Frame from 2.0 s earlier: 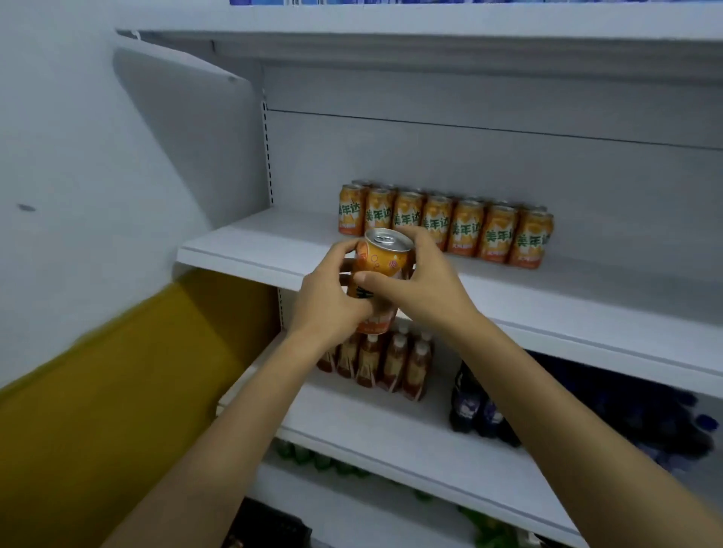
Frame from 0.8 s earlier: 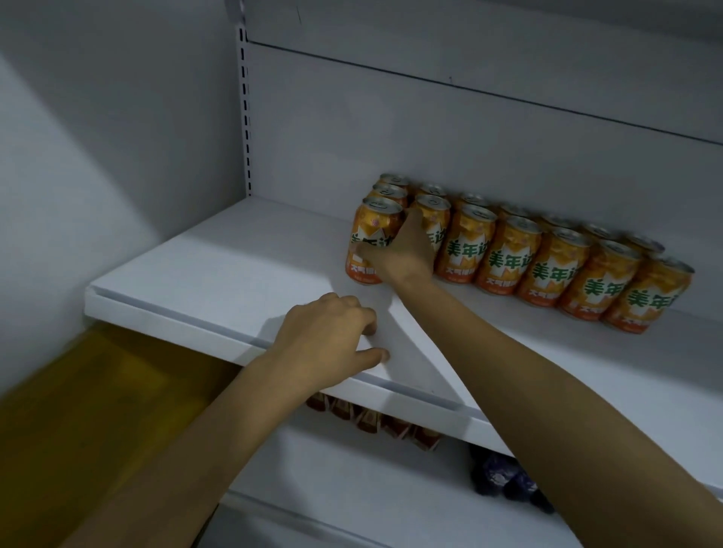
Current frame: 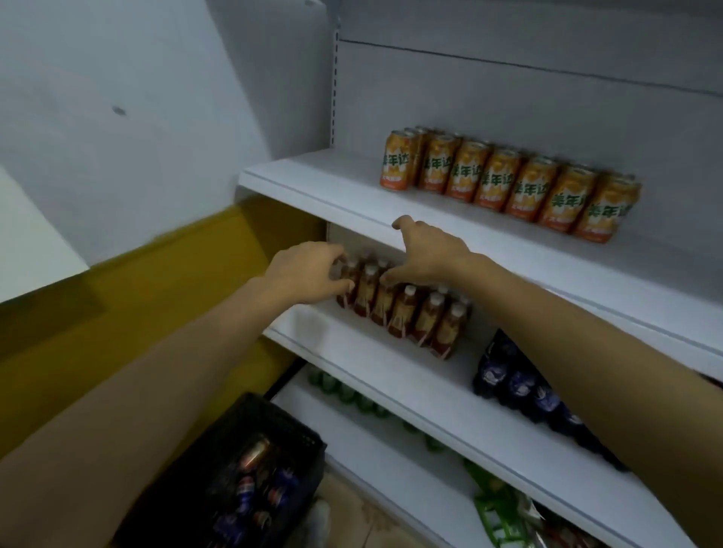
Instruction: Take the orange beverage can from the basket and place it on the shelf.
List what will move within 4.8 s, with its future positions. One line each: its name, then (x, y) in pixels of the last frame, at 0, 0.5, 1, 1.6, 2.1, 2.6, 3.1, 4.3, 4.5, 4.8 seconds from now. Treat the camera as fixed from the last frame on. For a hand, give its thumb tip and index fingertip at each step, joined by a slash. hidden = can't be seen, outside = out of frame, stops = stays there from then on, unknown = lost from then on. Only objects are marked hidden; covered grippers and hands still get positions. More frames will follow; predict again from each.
orange Mirinda can: (255, 454) (255, 454) (255, 454) (255, 454) (256, 453) (254, 463) (250, 499) (441, 180) (445, 167) (433, 186)
left hand: (356, 281)/(346, 257) (210, 474)/(200, 435) (128, 523)/(131, 490) (218, 506)/(216, 490) (257, 467)/(246, 452) (255, 474)/(251, 448) (263, 528)/(247, 488) (454, 215)/(433, 163) (421, 209)/(417, 157) (401, 212)/(413, 193)
right hand: (380, 279)/(396, 226) (256, 488)/(265, 403) (196, 504)/(220, 439) (226, 489)/(242, 486) (253, 449)/(256, 458) (260, 442)/(251, 458) (244, 481)/(257, 466) (418, 182)/(457, 134) (423, 163)/(456, 132) (413, 176)/(443, 153)

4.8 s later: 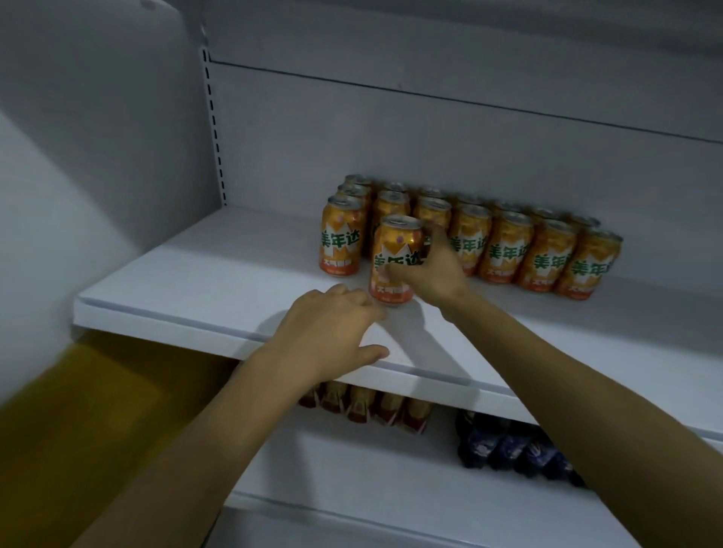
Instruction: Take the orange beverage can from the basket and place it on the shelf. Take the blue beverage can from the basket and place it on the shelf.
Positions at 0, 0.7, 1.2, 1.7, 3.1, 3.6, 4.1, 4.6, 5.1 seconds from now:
orange Mirinda can: (396, 260) (385, 243) stops
left hand: (392, 339)/(393, 297) (383, 340)/(380, 313) (344, 387)/(325, 330) outside outside outside outside outside outside
right hand: (382, 267)/(412, 226) (369, 264)/(407, 231) (357, 380)/(357, 316) outside unknown

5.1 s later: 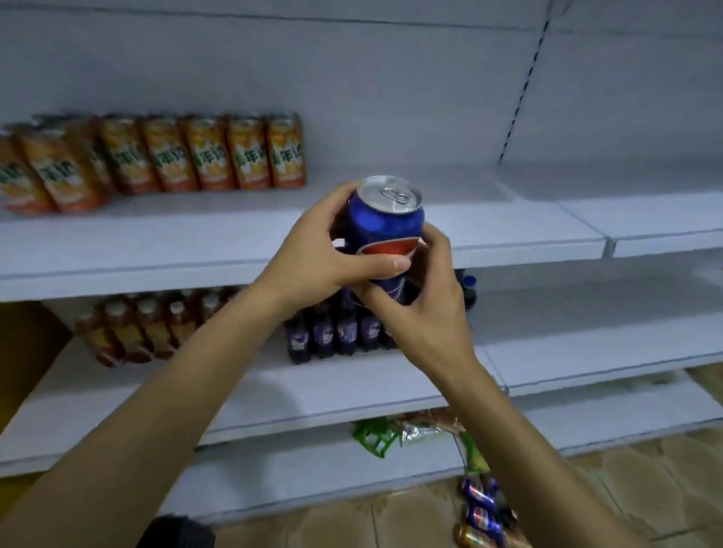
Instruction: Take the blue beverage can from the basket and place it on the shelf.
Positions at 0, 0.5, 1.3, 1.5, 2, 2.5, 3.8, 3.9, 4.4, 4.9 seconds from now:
blue Pepsi can: (383, 237) (373, 163) (375, 128) (370, 130) (373, 127) hidden hidden hidden hidden hidden
left hand: (405, 267)/(389, 193) (385, 179)/(372, 139) (383, 153)/(357, 140) (378, 155)/(352, 144) (379, 154)/(347, 135) (181, 103)/(142, 40) outside outside outside outside
right hand: (357, 282)/(401, 220) (358, 190)/(398, 130) (362, 139)/(378, 120) (357, 144)/(372, 123) (359, 134)/(379, 110) (224, 95)/(217, 44) outside outside outside outside

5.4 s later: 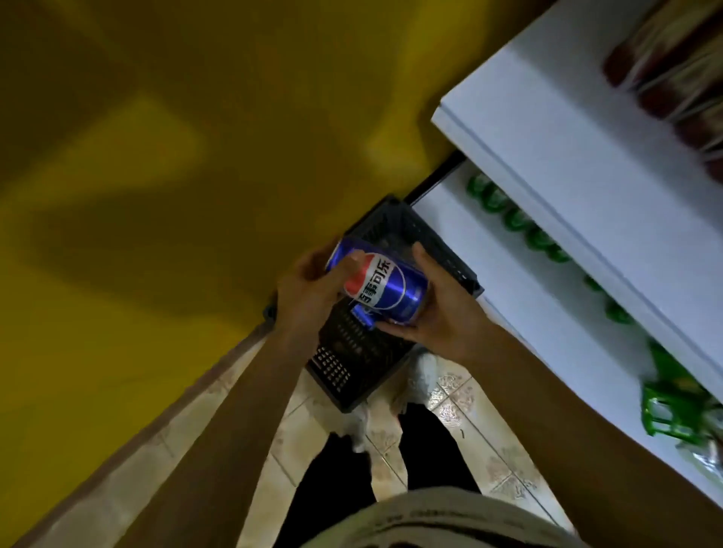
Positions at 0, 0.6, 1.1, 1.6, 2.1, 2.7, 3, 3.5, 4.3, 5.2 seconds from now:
blue Pepsi can: (378, 281) outside hidden hidden hidden hidden hidden hidden hidden hidden
left hand: (358, 255)/(347, 246) outside unknown
right hand: (404, 252)/(384, 270) outside unknown

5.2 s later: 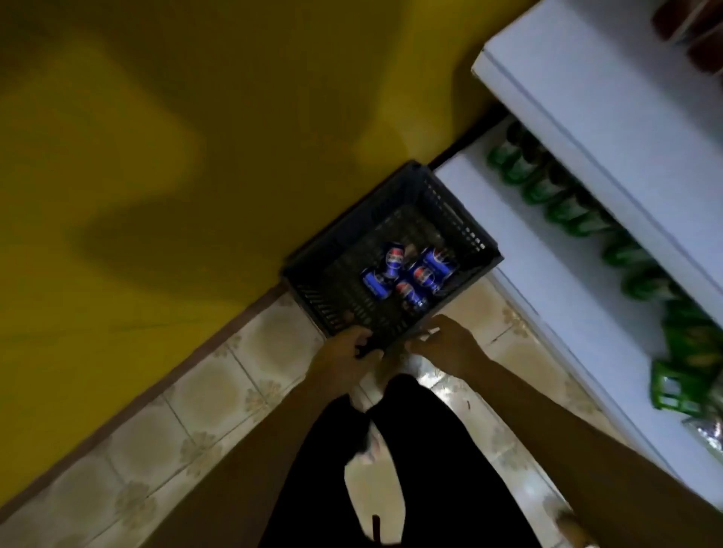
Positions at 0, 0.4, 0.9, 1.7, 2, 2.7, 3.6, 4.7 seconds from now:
blue Pepsi can: (376, 284) (376, 284) (377, 286) (422, 356) outside hidden hidden hidden
left hand: (377, 355)/(367, 336) (364, 303)/(361, 301) (375, 270)/(368, 276) (428, 365)/(421, 263) outside unknown
right hand: (404, 343)/(417, 331) (383, 289)/(380, 293) (384, 290)/(380, 291) (390, 408)/(449, 391) outside unknown

